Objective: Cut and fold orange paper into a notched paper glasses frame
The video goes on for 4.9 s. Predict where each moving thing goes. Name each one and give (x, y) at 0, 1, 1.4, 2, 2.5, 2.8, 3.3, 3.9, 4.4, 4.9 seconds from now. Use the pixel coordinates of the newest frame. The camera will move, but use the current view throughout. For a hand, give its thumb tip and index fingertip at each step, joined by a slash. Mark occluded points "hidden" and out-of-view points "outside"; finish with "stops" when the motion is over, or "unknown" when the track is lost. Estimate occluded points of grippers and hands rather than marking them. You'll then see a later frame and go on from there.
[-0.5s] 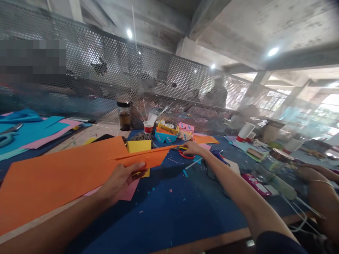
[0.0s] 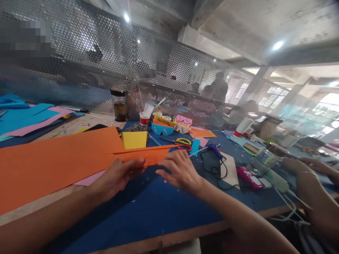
folded orange paper glasses frame: (143, 157) (146, 170) (143, 177) (152, 176) stops
left hand: (146, 160)/(141, 163) (151, 175)/(150, 173) (137, 178)/(140, 179) (148, 186)/(154, 191) (148, 188)/(153, 190) stops
right hand: (159, 168)/(159, 163) (158, 176)/(159, 177) (158, 177)/(159, 178) (156, 183)/(160, 182) (158, 179)/(159, 184) (160, 179)/(161, 183) (161, 179)/(162, 183) stops

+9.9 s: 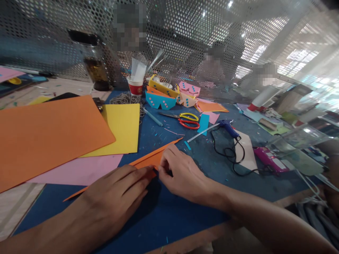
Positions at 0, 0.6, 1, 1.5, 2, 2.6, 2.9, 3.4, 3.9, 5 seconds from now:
left hand: (141, 189)/(151, 182) (137, 189)/(152, 180) (135, 189)/(152, 180) (130, 191)/(154, 179) (128, 190)/(154, 179) (146, 186)/(159, 177) (147, 186)/(158, 175) (146, 188)/(161, 174) (150, 183)/(158, 175) (147, 179)/(155, 174)
right hand: (163, 166)/(163, 169) (163, 166)/(163, 168) (162, 166)/(162, 167) (160, 166)/(160, 165) (165, 170)/(163, 165) (172, 158)/(165, 167) (169, 160)/(163, 168) (165, 163)/(164, 172) (168, 155)/(162, 162) (166, 157)/(159, 163)

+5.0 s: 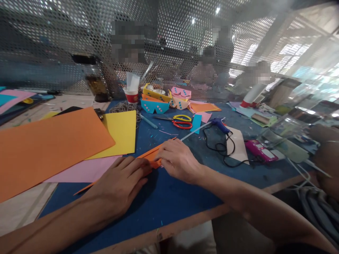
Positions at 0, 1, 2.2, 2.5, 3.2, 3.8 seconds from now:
folded orange paper glasses frame: (150, 157) (147, 159) (147, 161) (146, 161) (145, 162) (149, 164)
left hand: (144, 175)/(152, 171) (139, 177)/(149, 174) (140, 178)/(147, 176) (141, 179)/(146, 176) (135, 179)/(146, 176) (128, 182)/(149, 176)
right hand: (161, 155)/(155, 161) (159, 166)/(158, 172) (160, 161)/(152, 167) (159, 161)/(151, 166) (163, 160)/(154, 164) (164, 155)/(160, 152)

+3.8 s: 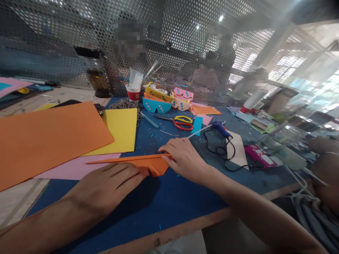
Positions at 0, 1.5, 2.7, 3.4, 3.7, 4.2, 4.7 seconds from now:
folded orange paper glasses frame: (148, 164) (153, 180) stops
left hand: (125, 182)/(147, 176) (138, 177)/(141, 178) (143, 169)/(142, 175) (142, 169)/(139, 175) (142, 168)/(139, 174) (143, 169)/(139, 176) (143, 168)/(137, 176)
right hand: (164, 155)/(159, 152) (152, 167)/(151, 170) (150, 171)/(151, 174) stops

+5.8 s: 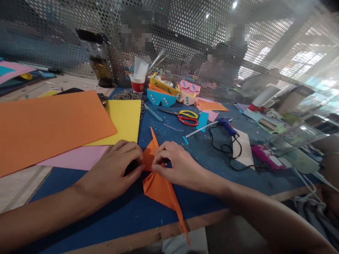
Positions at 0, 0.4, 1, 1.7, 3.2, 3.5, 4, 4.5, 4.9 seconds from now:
right hand: (152, 167)/(154, 170) (152, 166)/(154, 170) (148, 169)/(154, 170) (148, 169)/(155, 170) (149, 168)/(156, 170) (150, 168)/(156, 169) (147, 169)/(156, 169) (146, 170)/(156, 169) (149, 169)/(156, 168)

